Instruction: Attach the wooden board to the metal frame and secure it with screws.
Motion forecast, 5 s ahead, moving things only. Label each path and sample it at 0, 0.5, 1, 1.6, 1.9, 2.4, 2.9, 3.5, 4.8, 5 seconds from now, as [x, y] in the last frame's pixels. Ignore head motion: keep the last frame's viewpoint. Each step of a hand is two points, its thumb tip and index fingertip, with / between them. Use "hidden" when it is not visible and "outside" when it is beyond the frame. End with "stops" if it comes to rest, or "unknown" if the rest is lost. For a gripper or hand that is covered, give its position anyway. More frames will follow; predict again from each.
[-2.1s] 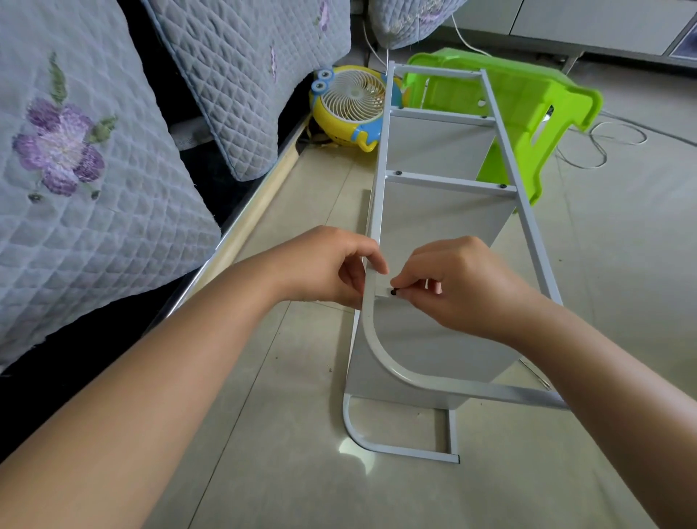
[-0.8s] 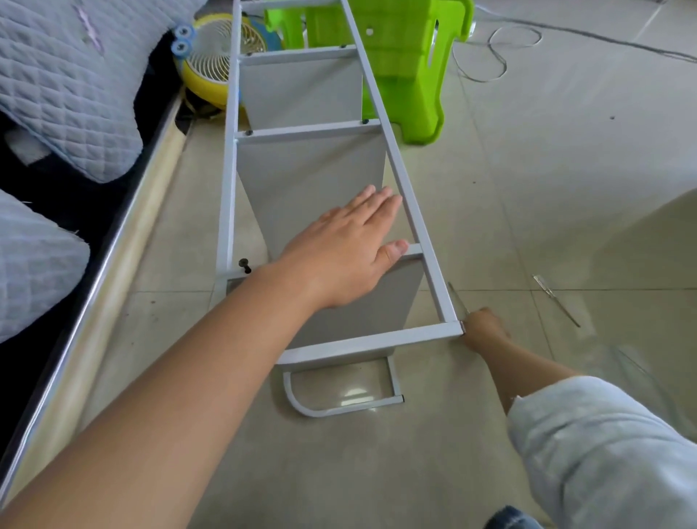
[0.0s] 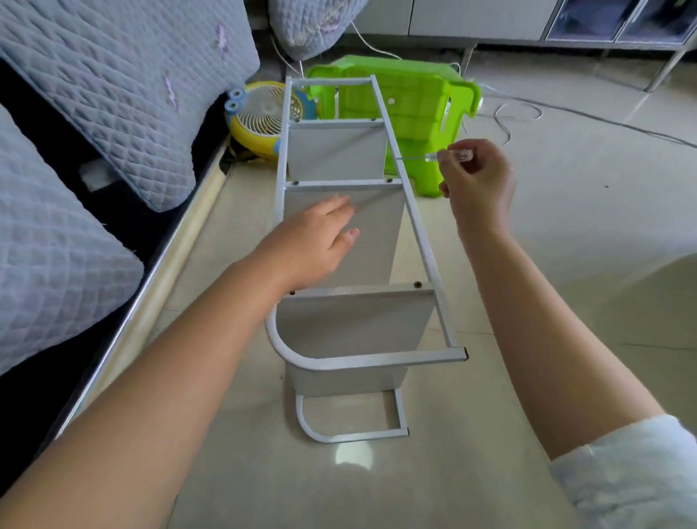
clear-handled screwdriver: [433, 157] [310, 214] [288, 234] [295, 239] [293, 240] [293, 240] [292, 243] [293, 251] [293, 245] [290, 242]
left hand: [360, 226]/[353, 204] [276, 236]/[282, 209] [271, 238]/[275, 209] [271, 239]/[275, 211] [270, 239]/[275, 211] [270, 239]/[275, 209] [270, 239]/[275, 210] [272, 239]/[278, 218] [273, 240]/[275, 227] [274, 240]/[276, 210]
right hand: [444, 150]/[447, 155] [325, 146]/[322, 176] [293, 178]/[301, 199] [297, 189]/[300, 208] [293, 191]/[300, 208] [292, 191]/[299, 209] [287, 193]/[301, 215] [270, 220]/[290, 229] [274, 208]/[306, 218] [258, 188]/[317, 214]

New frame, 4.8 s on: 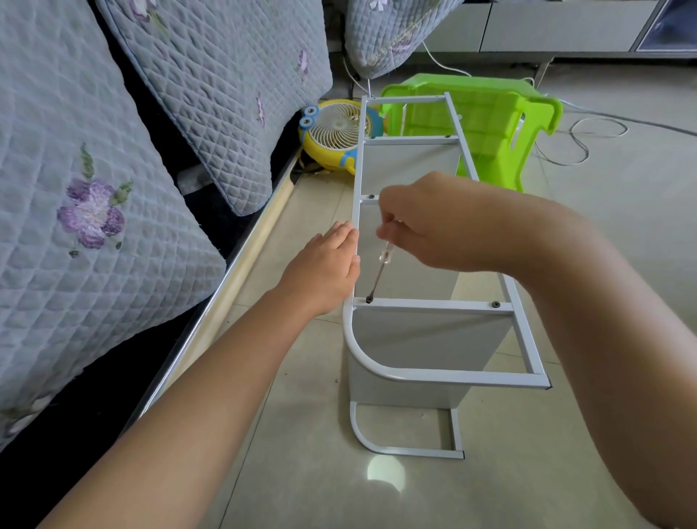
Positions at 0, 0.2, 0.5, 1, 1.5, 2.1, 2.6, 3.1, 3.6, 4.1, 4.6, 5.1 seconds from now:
clear-handled screwdriver: [387, 254] [385, 252] [388, 255] [387, 259] [379, 262] [378, 273] [373, 279] [369, 287] [407, 269] [504, 269] [497, 295] [530, 269]
left hand: [352, 248]/[351, 236] [352, 249]/[354, 220] [350, 250]/[347, 229] [350, 250]/[348, 234] [352, 252]/[352, 228] [355, 255]/[363, 224] [356, 255]/[364, 223] [357, 260]/[363, 223] [357, 254]/[366, 224] [438, 297]/[435, 260] [435, 302]/[434, 275] [427, 260]/[417, 229]
right hand: [372, 219]/[400, 230] [359, 200]/[411, 227] [370, 217]/[405, 240] [367, 226]/[395, 234] [375, 231]/[380, 243] [376, 244]/[396, 250] [379, 255]/[394, 258] [384, 266]/[394, 266] [406, 264]/[424, 285] [492, 290]/[499, 288] [492, 299]/[503, 308] [535, 263]/[531, 273]

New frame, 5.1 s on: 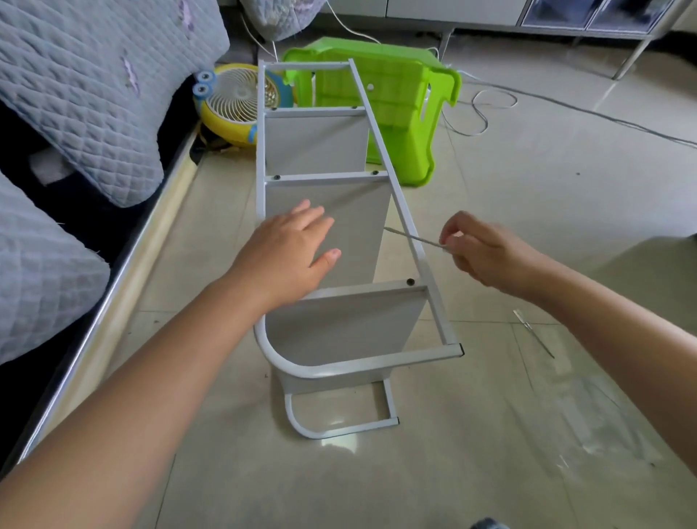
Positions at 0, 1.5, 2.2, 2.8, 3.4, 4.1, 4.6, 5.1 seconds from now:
clear-handled screwdriver: [436, 244] [449, 244] [437, 246] [426, 240] [406, 154] [405, 138] [393, 136] [404, 130]
left hand: [337, 244]/[326, 211] [320, 237]/[277, 201] [319, 236]/[277, 201] [321, 237]/[278, 202] [303, 193]/[273, 171] [294, 190]/[274, 163] [294, 191]/[274, 159] [297, 192]/[277, 169]
right hand: [439, 238]/[436, 249] [429, 226]/[453, 232] [426, 233]/[443, 236] [415, 221]/[448, 232] [403, 145]/[398, 149] [402, 128]/[395, 136] [383, 115]/[395, 128] [402, 113]/[418, 132]

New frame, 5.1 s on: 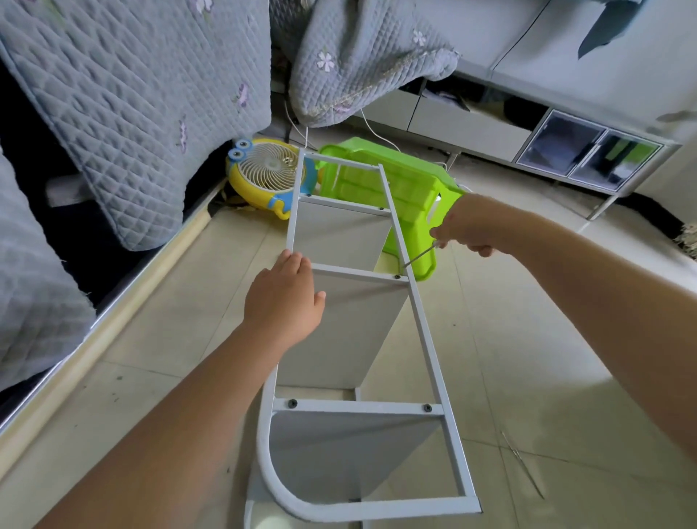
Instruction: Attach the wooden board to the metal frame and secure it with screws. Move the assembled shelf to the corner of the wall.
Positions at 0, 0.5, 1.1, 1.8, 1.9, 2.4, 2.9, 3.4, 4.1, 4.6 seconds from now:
clear-handled screwdriver: [432, 247] [359, 214] [326, 236] [311, 226] [311, 220] [329, 232] [479, 432] [457, 508] outside outside
left hand: [321, 282]/[305, 254] [316, 280]/[291, 239] [299, 274]/[282, 241] [298, 274]/[282, 245] [297, 276]/[282, 246] [297, 276]/[283, 247] [405, 352]/[391, 318] [409, 364]/[375, 365] [327, 374]/[313, 355] outside/[365, 467]
right hand: [434, 233]/[445, 251] [369, 206]/[359, 206] [336, 224]/[328, 228] [319, 215]/[328, 217] [322, 212]/[324, 211] [336, 223]/[338, 241] [484, 440]/[484, 431] outside/[466, 528] [427, 440]/[413, 444] outside

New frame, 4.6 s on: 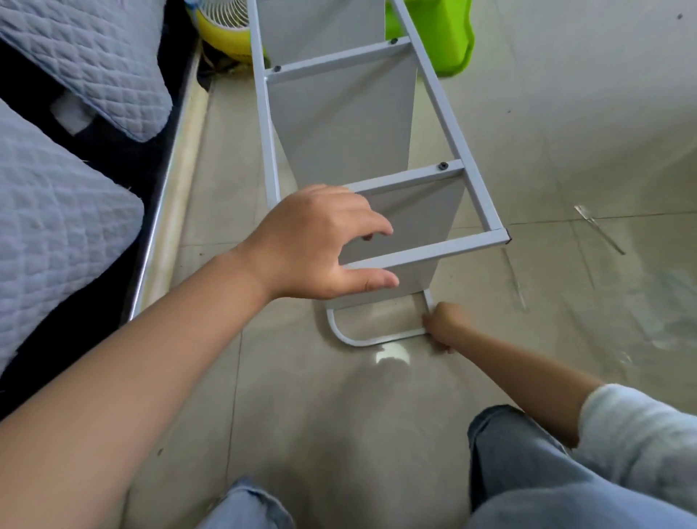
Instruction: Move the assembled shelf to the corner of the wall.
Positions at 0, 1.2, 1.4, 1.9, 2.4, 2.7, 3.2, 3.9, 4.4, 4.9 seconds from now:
white metal-framed shelf: [359, 158] outside outside hidden hidden hidden hidden hidden hidden hidden
left hand: [403, 269]/[385, 234] outside unknown
right hand: [426, 314]/[433, 334] [582, 237]/[586, 229] outside unknown

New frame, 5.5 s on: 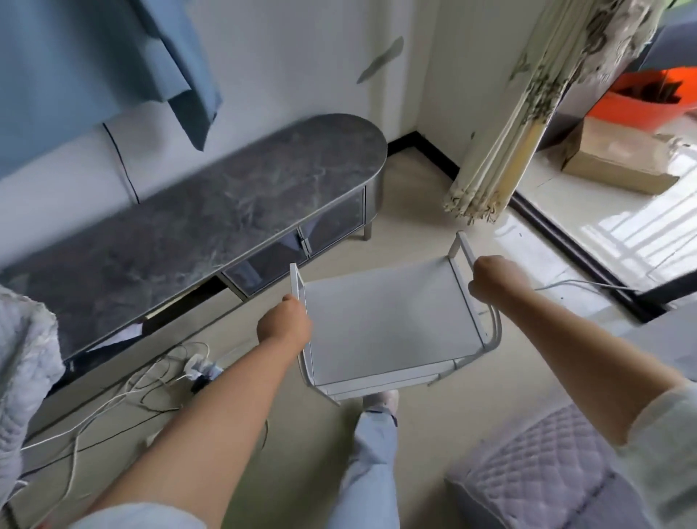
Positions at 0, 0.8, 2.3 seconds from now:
white metal-framed shelf: [390, 324] [462, 123] [416, 73]
left hand: [292, 316]/[286, 308] [403, 134]/[399, 136] [383, 89]/[377, 91]
right hand: [484, 283]/[482, 283] [508, 93]/[502, 92] [447, 53]/[447, 54]

